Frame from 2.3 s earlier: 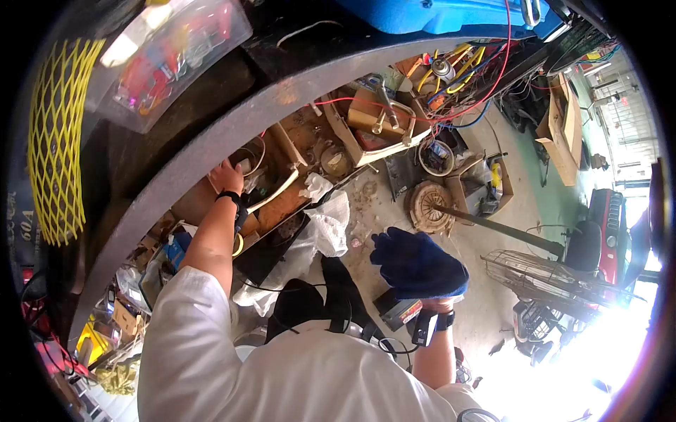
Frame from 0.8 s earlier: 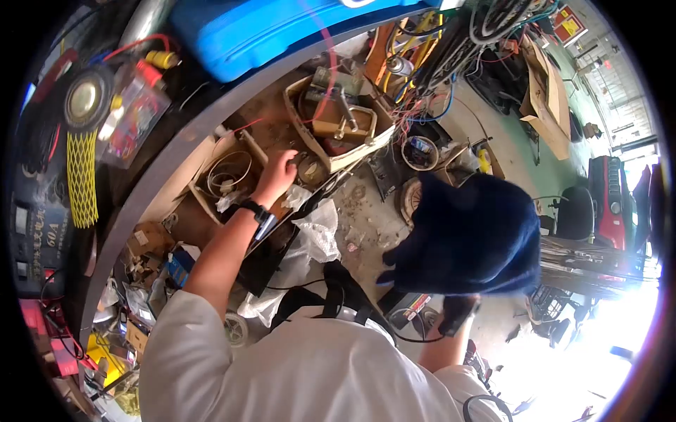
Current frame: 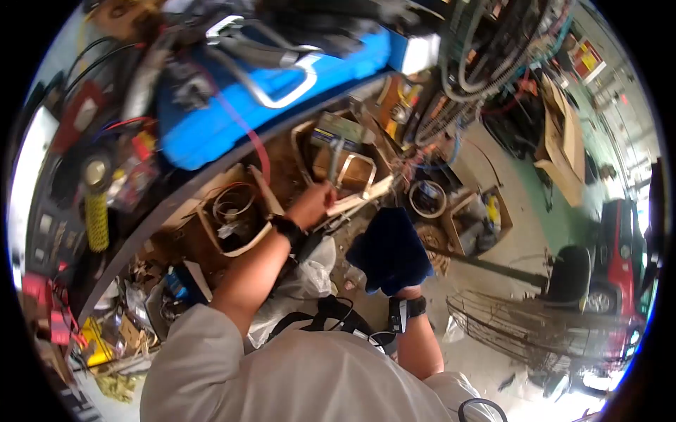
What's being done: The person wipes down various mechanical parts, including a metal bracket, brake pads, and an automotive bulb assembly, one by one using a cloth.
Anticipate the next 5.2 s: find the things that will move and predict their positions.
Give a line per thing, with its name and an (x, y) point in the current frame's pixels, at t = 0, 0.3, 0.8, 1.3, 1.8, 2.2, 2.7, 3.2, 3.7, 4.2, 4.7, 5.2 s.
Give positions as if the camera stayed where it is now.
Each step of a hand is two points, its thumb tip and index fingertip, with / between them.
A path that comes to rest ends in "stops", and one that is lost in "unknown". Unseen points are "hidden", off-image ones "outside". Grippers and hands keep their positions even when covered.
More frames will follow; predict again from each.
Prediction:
blue cloth: (391, 251) (352, 209) (233, 293) (192, 313) (195, 324) (208, 332) (234, 317) (237, 312) (223, 320) (222, 309) (238, 311) (270, 302)
large metal wrench: (336, 164) (311, 215) (227, 336) (208, 344) (200, 364) hidden hidden hidden (212, 287) (210, 261) (200, 316) (226, 285)
left hand: (331, 188)/(331, 201) (299, 264)/(299, 261) (224, 273)/(215, 256) (162, 320)/(187, 310) (208, 328)/(204, 310) (230, 326)/(227, 314) (246, 335)/(240, 316) (248, 340)/(242, 317) (242, 330)/(233, 313) (238, 331)/(239, 317) (187, 315)/(185, 304) (191, 261)/(183, 250)
right hand: (400, 250)/(391, 225) (357, 190)/(336, 184) (228, 271)/(222, 252) (196, 287)/(189, 273) (183, 323)/(175, 317) (193, 322)/(187, 313) (233, 288)/(227, 274) (242, 268)/(235, 259) (214, 278)/(206, 274) (209, 294)/(206, 293) (232, 321)/(222, 315) (259, 309)/(255, 303)

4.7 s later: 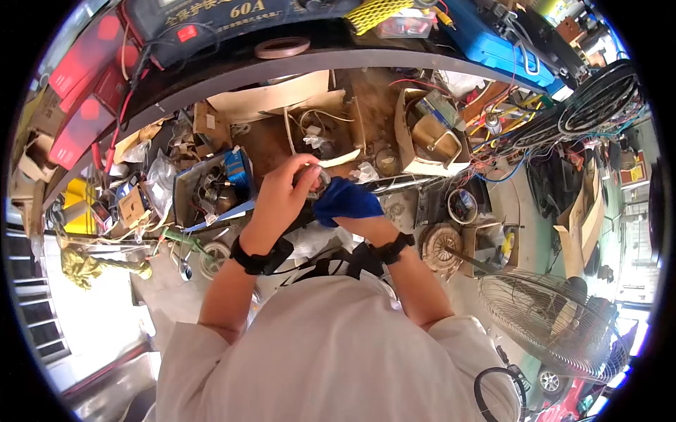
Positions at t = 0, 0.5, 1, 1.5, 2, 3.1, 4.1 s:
blue cloth: (346, 200) (365, 209) (353, 147) (349, 154) (452, 165) (483, 235) (390, 164)
large metal wrench: (320, 183) (332, 175) hidden hidden hidden hidden hidden
U-shaped metal bracket: (450, 140) (450, 140) (450, 140) (450, 140) (450, 140) (453, 145) (378, 105)
left hand: (317, 172)/(316, 161) (309, 135)/(297, 124) (279, 214)/(269, 203) (272, 223)/(265, 215) (331, 190)/(326, 179) (444, 148)/(439, 155) (337, 187)/(338, 176)
right hand: (331, 209)/(323, 198) (352, 212)/(348, 206) (363, 141)/(352, 130) (345, 141)/(349, 141) (485, 192)/(471, 158) (492, 232)/(484, 220) (420, 128)/(403, 127)

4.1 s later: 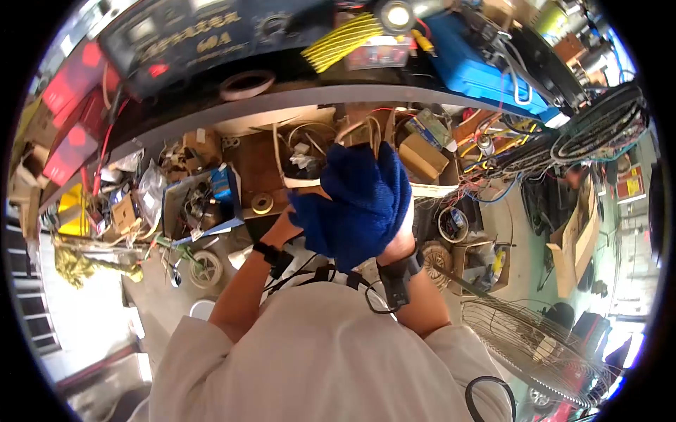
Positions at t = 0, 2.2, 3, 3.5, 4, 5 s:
blue cloth: (357, 203) (279, 231) (265, 230) (271, 222) (271, 208) (267, 215)
U-shaped metal bracket: (361, 129) (276, 159) (259, 181) (266, 190) (264, 214) (254, 161)
left hand: (316, 213)/(318, 201) (257, 228)/(270, 221) (225, 210)/(248, 202) (238, 207)/(249, 202) (248, 213)/(247, 209) (239, 203)/(243, 192)
right hand: (393, 165)/(372, 165) (269, 202)/(275, 192) (289, 196)/(284, 197) (293, 188)/(288, 179) (277, 202)/(266, 192) (289, 203)/(280, 196)

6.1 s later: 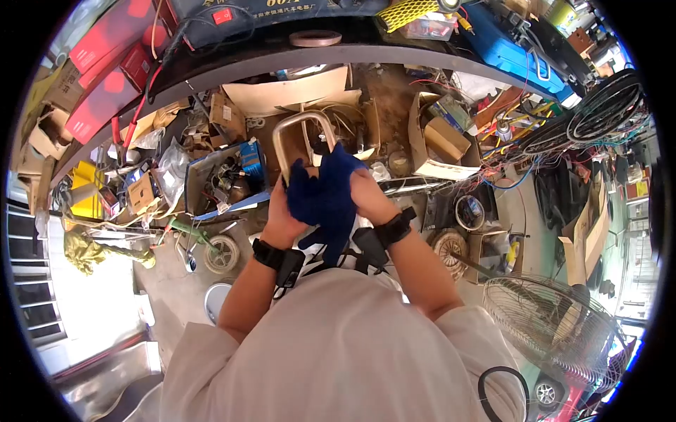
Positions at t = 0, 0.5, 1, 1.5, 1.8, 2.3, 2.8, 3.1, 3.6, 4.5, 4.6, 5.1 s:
blue cloth: (325, 198) (329, 188) (355, 171) (331, 159) (347, 150) (397, 162) (417, 200) (451, 210) (497, 214) (517, 200) (510, 203) (400, 214)
U-shaped metal bracket: (303, 124) (323, 149) (366, 135) hidden hidden hidden hidden (342, 122) stops
dark brake pad: (560, 49) (560, 49) (560, 49) (560, 49) (560, 49) (560, 49) (560, 49) (560, 49) (564, 62) (582, 52) (524, 127) (402, 156)
left hand: (280, 166)/(303, 162) (297, 164)/(308, 165) (339, 169)/(345, 166) (321, 156)/(321, 153) (320, 152)/(321, 147) (354, 129)/(354, 111) (412, 133)/(416, 95) (590, 79)/(601, 58) (565, 61)/(594, 74) unknown
right hand: (335, 173)/(326, 168) (345, 184)/(342, 176) (371, 142)/(365, 143) (360, 120)/(353, 124) (373, 134)/(361, 137) (373, 162)/(380, 120) (402, 210)/(405, 184) (435, 208)/(439, 192) (484, 214)/(483, 210) (501, 196)/(507, 177) (490, 192)/(506, 164) (391, 183)/(383, 171)

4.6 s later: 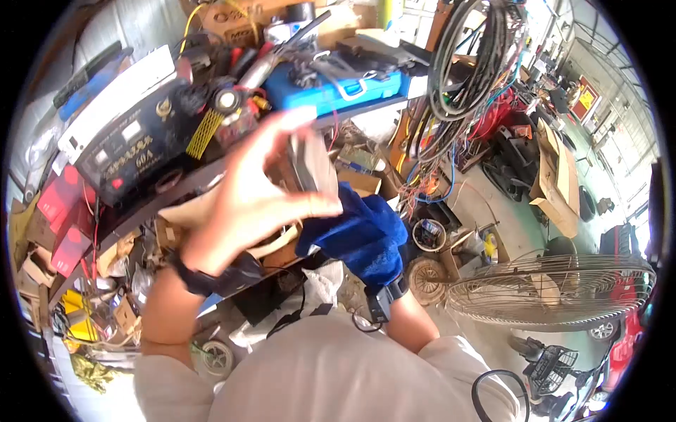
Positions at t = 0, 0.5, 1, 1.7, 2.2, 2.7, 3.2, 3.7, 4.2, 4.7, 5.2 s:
blue cloth: (361, 234) (272, 284) (277, 284) (282, 275) (272, 276) (254, 260) (250, 251) (248, 250) (258, 269) (263, 281) (253, 266)
dark brake pad: (313, 169) (268, 236) (249, 252) (252, 258) (237, 253) (250, 222) (229, 231) (227, 228) (254, 246) (215, 251) (235, 247)
left hand: (337, 204)/(315, 114) (244, 260)/(238, 239) (223, 262)/(244, 257) (238, 258)/(241, 251) (219, 254)/(221, 248) (233, 250)/(229, 240) (239, 262)/(228, 246) (235, 265)/(220, 247) (242, 280)/(232, 255) (209, 268)/(207, 256) (231, 285)/(217, 257)
right hand: (333, 236)/(338, 203) (255, 264)/(249, 256) (247, 284)/(243, 268) (264, 276)/(258, 266) (270, 267)/(264, 246) (260, 228)/(249, 231) (243, 245)/(242, 236) (244, 235)/(242, 231) (255, 244)/(244, 239) (303, 254)/(283, 258) (257, 251)/(246, 224)

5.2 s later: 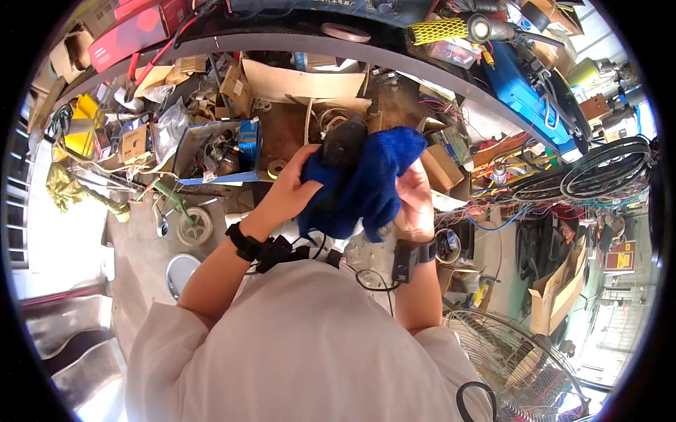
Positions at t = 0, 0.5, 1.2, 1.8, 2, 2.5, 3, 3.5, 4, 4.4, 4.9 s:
blue cloth: (368, 185) (361, 184) (348, 184) (350, 176) (345, 189) (355, 171) (345, 169) (372, 183) (374, 185) (359, 200) (352, 195)
dark brake pad: (342, 148) (348, 161) (350, 167) (340, 189) (336, 197) (358, 138) (370, 124) (381, 149) (397, 156) (377, 166) (378, 166)
left hand: (317, 185)/(322, 146) (319, 197)/(326, 161) (326, 201)/(334, 168) (339, 187)/(346, 146) (334, 187)/(344, 145) (323, 184)/(334, 139) (322, 177)/(328, 136) (341, 199)/(353, 157) (352, 181)/(363, 165) (347, 194)/(360, 176) (343, 176)/(342, 169)
right hand: (395, 178)/(397, 141) (371, 176)/(385, 150) (374, 139)/(367, 145) (367, 128)/(366, 138) (375, 124)/(371, 137) (392, 132)/(382, 127) (365, 142)/(371, 127) (381, 160)/(381, 150) (396, 169)/(412, 159) (373, 187)/(389, 171) (366, 185)/(376, 169)

